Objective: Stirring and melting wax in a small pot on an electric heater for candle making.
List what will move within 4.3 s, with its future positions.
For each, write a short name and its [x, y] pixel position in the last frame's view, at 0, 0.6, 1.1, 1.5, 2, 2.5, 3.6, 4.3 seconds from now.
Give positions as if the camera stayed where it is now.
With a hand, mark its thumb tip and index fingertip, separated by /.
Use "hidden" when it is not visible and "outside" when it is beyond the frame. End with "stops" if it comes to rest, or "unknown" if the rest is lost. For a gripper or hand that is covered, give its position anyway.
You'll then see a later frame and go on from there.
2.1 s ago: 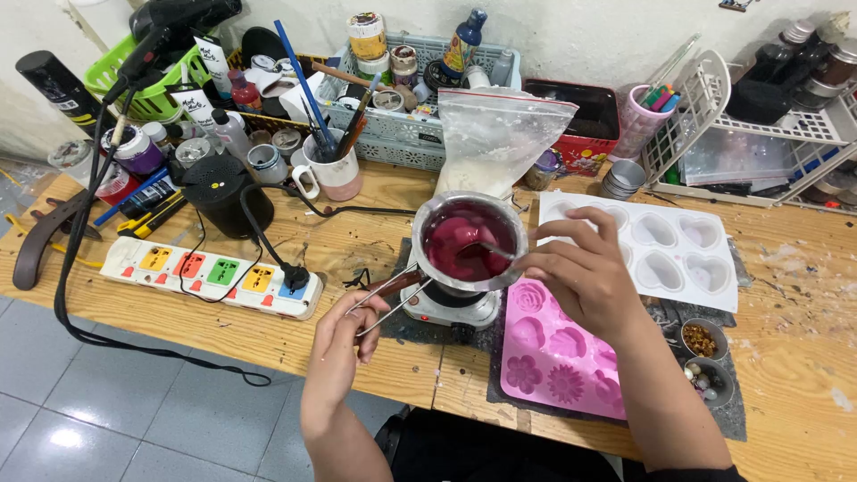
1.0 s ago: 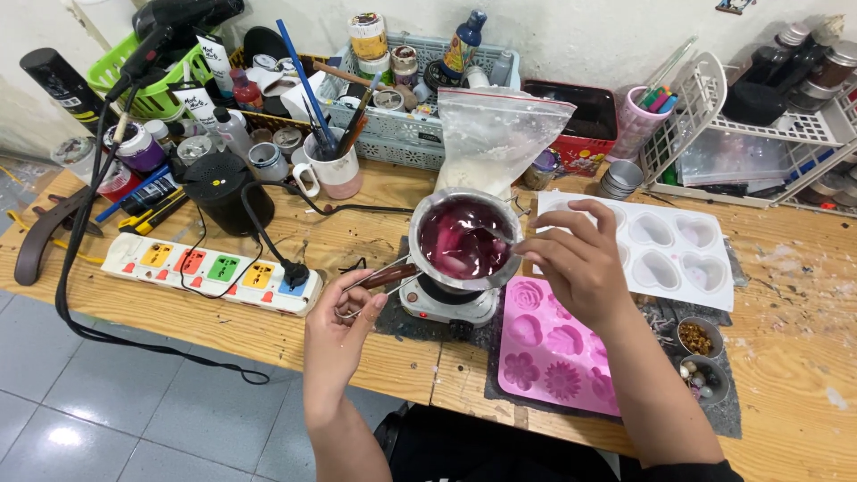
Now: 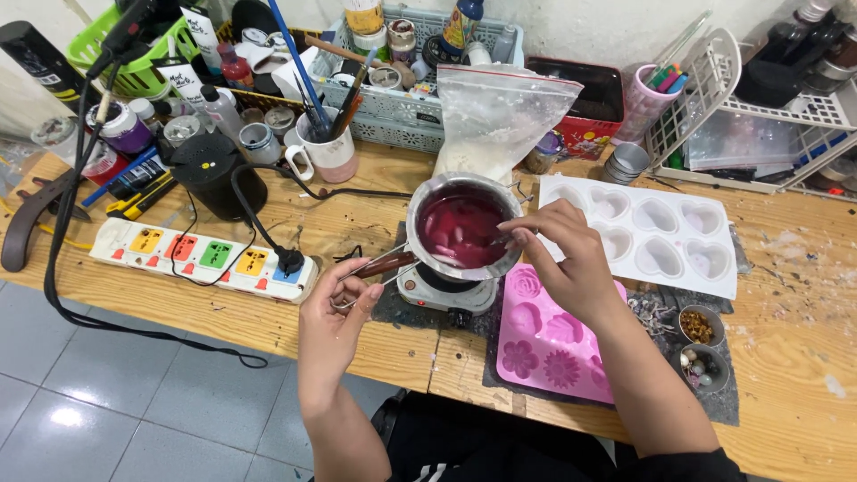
metal spoon: [501, 237] [507, 224] [515, 217] [491, 232] [504, 221] [515, 215] [480, 228] [501, 232]
right hand: [518, 234]/[506, 227] [524, 235]/[522, 231] [558, 204]/[546, 206] [509, 269]/[511, 254] [513, 248]/[514, 238] [558, 199]/[540, 200] [505, 252]/[491, 239] [518, 249]/[510, 238]

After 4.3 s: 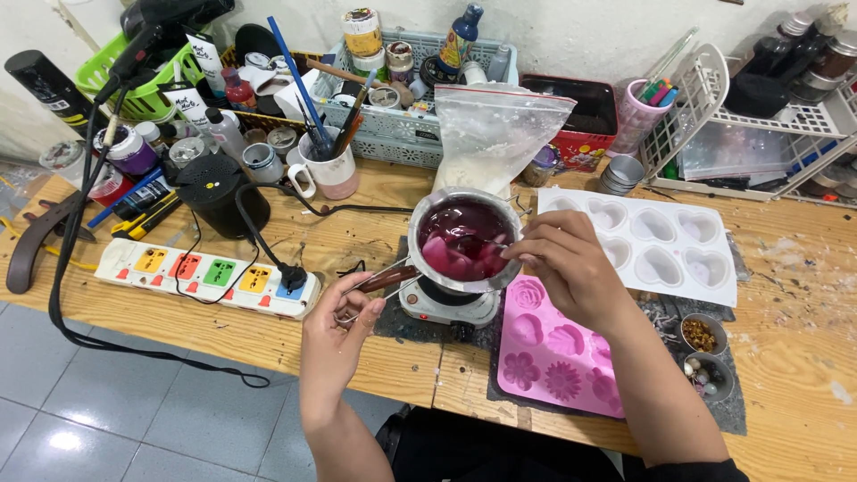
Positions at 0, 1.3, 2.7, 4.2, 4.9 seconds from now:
metal spoon: [498, 246] [518, 237] [507, 212] [499, 228] [491, 230]
right hand: [515, 263]/[507, 252] [551, 218]/[533, 223] [564, 222]/[551, 221] [514, 269]/[511, 253] [513, 260]/[509, 248]

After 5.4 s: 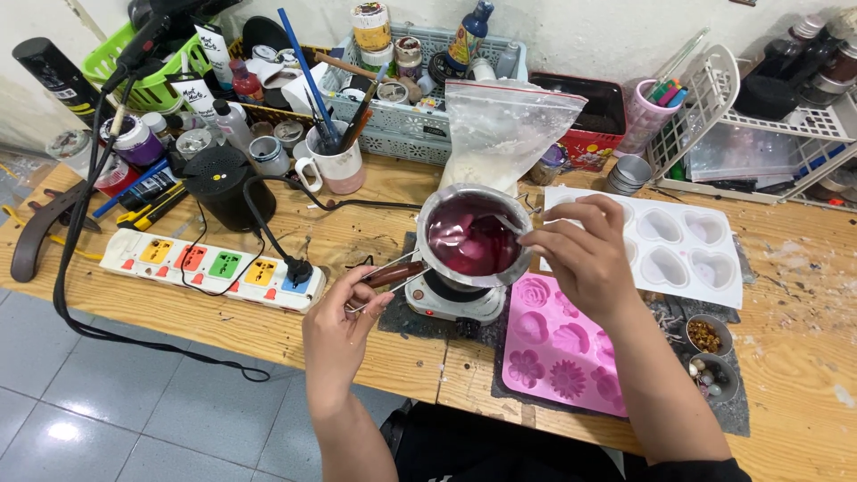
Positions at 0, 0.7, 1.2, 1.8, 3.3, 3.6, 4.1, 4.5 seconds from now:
metal spoon: [508, 225] [497, 225] [502, 223] [507, 224] [517, 244] [521, 240] [526, 228] [524, 227]
right hand: [532, 247]/[527, 239] [522, 249]/[519, 239] [526, 247]/[523, 238] [526, 244]/[528, 237] [541, 240]/[533, 242] [560, 216]/[539, 222] [574, 216]/[557, 215] [574, 214]/[558, 215]

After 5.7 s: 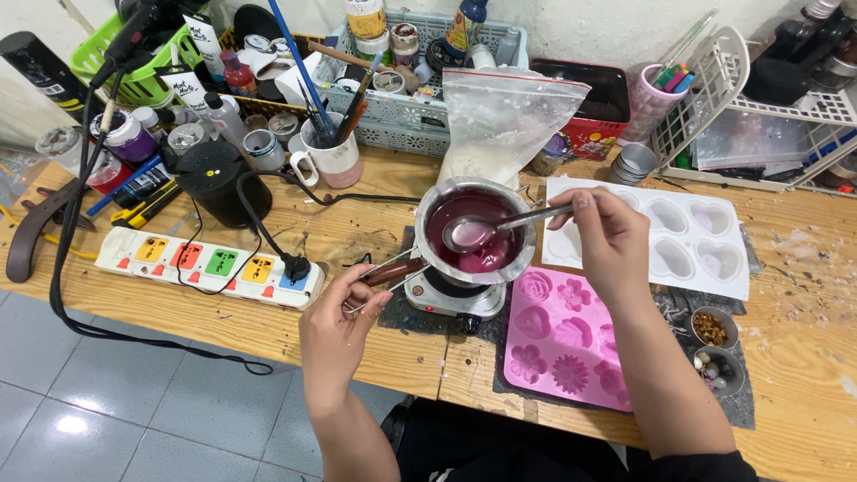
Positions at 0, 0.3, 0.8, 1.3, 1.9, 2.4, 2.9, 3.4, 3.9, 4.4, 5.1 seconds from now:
metal spoon: [516, 221] [521, 228] [512, 233] [519, 225] [513, 224] [522, 231] [521, 224] [513, 226] [518, 224] [522, 231] [518, 246]
right hand: [578, 197]/[556, 202] [542, 234]/[536, 229] [560, 208]/[538, 214] [576, 204]/[556, 208] [555, 238]/[549, 236] [565, 207]/[549, 215] [581, 202]/[562, 205] [569, 210]/[552, 212] [589, 195]/[569, 200] [577, 203]/[558, 210] [585, 225]/[569, 232]

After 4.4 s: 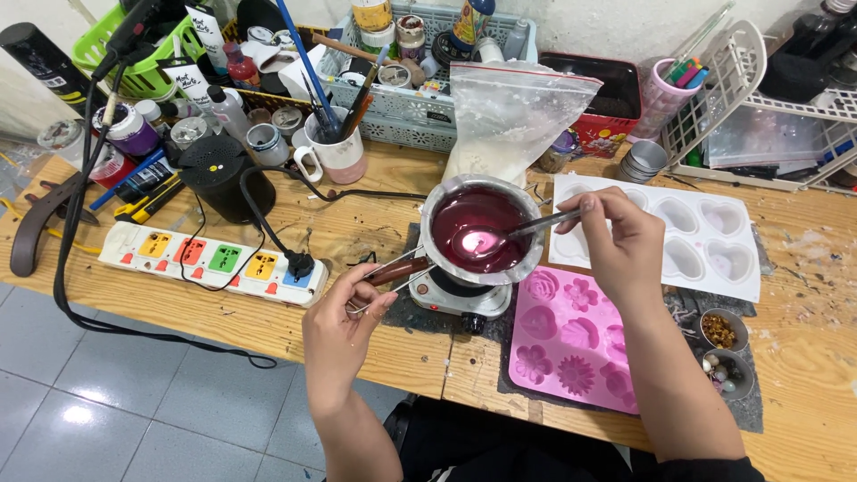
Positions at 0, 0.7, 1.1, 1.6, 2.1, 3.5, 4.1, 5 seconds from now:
metal spoon: [528, 228] [525, 243] [526, 249] [532, 245] [535, 248] [536, 249] [538, 236] [769, 358]
right hand: [585, 200]/[566, 207] [594, 223]/[577, 229] [593, 253]/[580, 259] [610, 246]/[596, 257] [608, 275]/[600, 270] [603, 290]/[596, 277] [620, 211]/[596, 218] [834, 397]/[811, 393]

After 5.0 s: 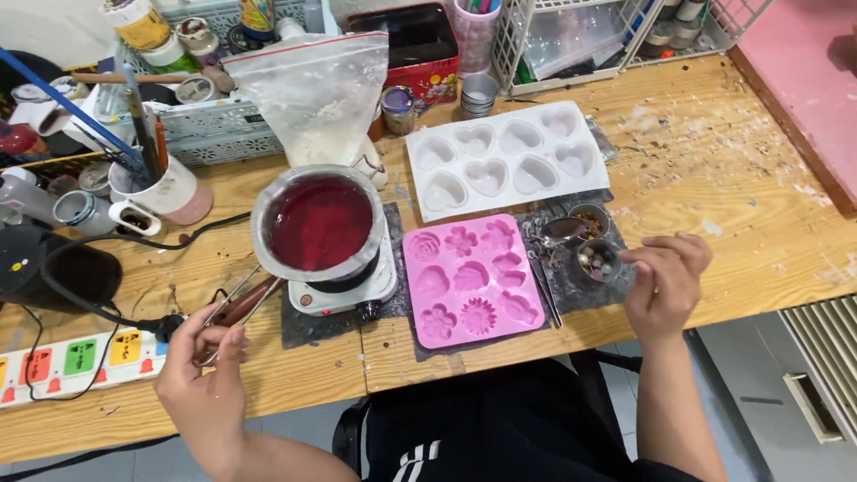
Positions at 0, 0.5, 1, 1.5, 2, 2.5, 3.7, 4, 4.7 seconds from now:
small steel melting pot: [319, 224] [310, 219] [303, 234] [308, 225] stops
metal spoon: [589, 241] [578, 189] [318, 227] [343, 213] [314, 201] [340, 198] [325, 217] [306, 199] [348, 201]
right hand: [637, 253]/[626, 256] [671, 209]/[636, 212] [346, 235]/[346, 227] [378, 157]/[370, 175] [334, 207]/[336, 202] [371, 144]/[364, 161] [344, 197]/[332, 201] [344, 204]/[327, 196] [378, 154]/[367, 172]

